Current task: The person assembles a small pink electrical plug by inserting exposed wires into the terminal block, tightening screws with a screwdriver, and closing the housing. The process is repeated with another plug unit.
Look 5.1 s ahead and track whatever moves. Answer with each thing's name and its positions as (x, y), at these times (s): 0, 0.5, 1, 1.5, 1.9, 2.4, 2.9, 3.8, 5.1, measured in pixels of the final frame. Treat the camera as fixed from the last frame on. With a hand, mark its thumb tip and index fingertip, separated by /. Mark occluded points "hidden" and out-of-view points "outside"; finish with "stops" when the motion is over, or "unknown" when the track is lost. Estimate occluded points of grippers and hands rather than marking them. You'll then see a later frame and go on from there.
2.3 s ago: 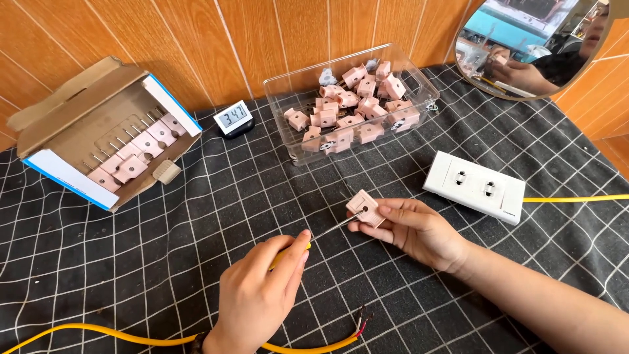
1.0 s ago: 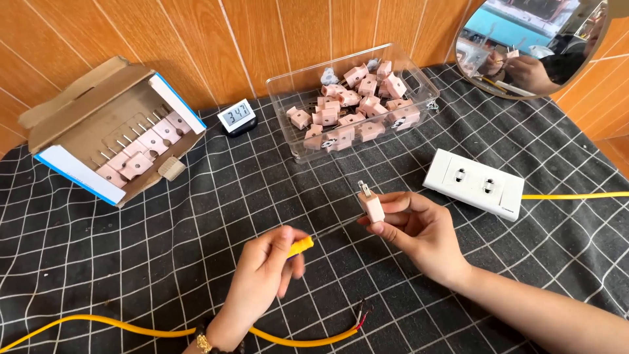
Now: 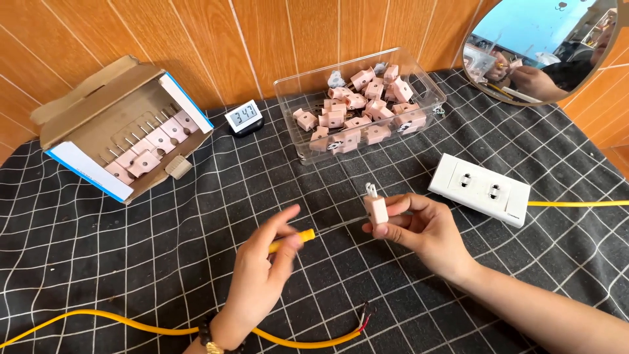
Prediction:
pink plug housing half: (380, 208) (378, 212) (379, 208) (379, 210) (376, 212) (374, 209) (376, 207) (375, 209) (398, 220)
left hand: (296, 239)/(297, 210) (290, 238)/(308, 238) (304, 247)/(305, 214) (302, 242)/(308, 227) (293, 239)/(304, 231) (294, 242)/(308, 248) (311, 249)/(312, 223) (304, 245)/(310, 220) (296, 239)/(308, 234)

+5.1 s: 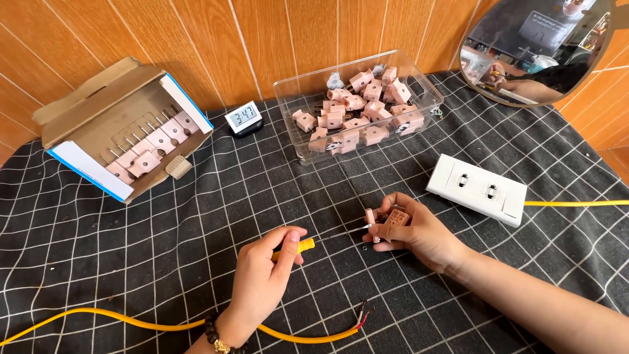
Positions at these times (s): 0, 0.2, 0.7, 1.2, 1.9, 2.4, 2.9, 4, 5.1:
pink plug housing half: (371, 220) (380, 227) (380, 227) (407, 193) (404, 198) (403, 194) (403, 194) (400, 188) (396, 185)
pink plug housing half: (396, 219) (398, 222) (394, 230) (420, 188) (421, 190) (420, 184) (419, 178) hidden (406, 181)
metal plug prong: hidden hidden hidden (363, 229) (363, 229) (363, 229) (363, 229) (363, 229) (373, 220)
right hand: (373, 230)/(385, 213) (370, 235)/(374, 221) (372, 219)/(358, 221) (403, 176)/(394, 189) (393, 191)/(399, 205) (428, 153)/(407, 154) (401, 182)/(405, 170) (390, 196)/(400, 165) (374, 223)/(368, 216)

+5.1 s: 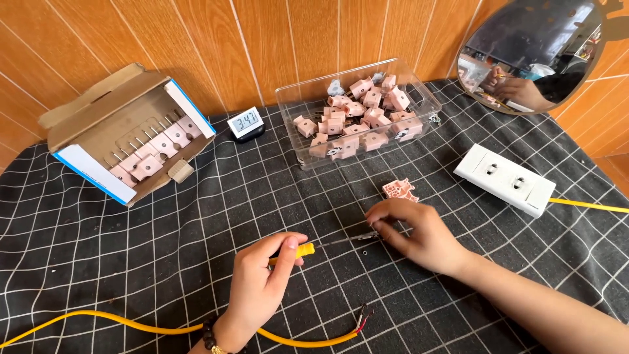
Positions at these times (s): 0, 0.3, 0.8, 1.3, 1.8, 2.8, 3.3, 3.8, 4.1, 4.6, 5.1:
metal plug prong: (374, 225) (381, 213) (378, 217) (377, 223) (378, 221) (377, 223) hidden hidden hidden hidden hidden
metal plug prong: (367, 236) (367, 236) (367, 236) (367, 236) (367, 236) (367, 236) (367, 236) (367, 236) (375, 222) stops
left hand: (293, 242)/(306, 240) (304, 249)/(308, 231) (307, 250)/(312, 238) (310, 254)/(315, 247) (313, 258)/(320, 233) (315, 254)/(315, 230) (293, 237)/(302, 232) (292, 237)/(301, 230) (309, 252)/(308, 230) (314, 256)/(315, 240) (314, 256)/(315, 243)
right hand: (375, 228)/(369, 221) (385, 217)/(377, 216) (384, 222)/(373, 217) (380, 227)/(374, 224) (379, 227)/(377, 226) (379, 233)/(376, 225) (383, 221)/(381, 213) (372, 240)/(372, 234) (379, 230)/(370, 218) (380, 227)/(372, 224) (380, 230)/(374, 227)

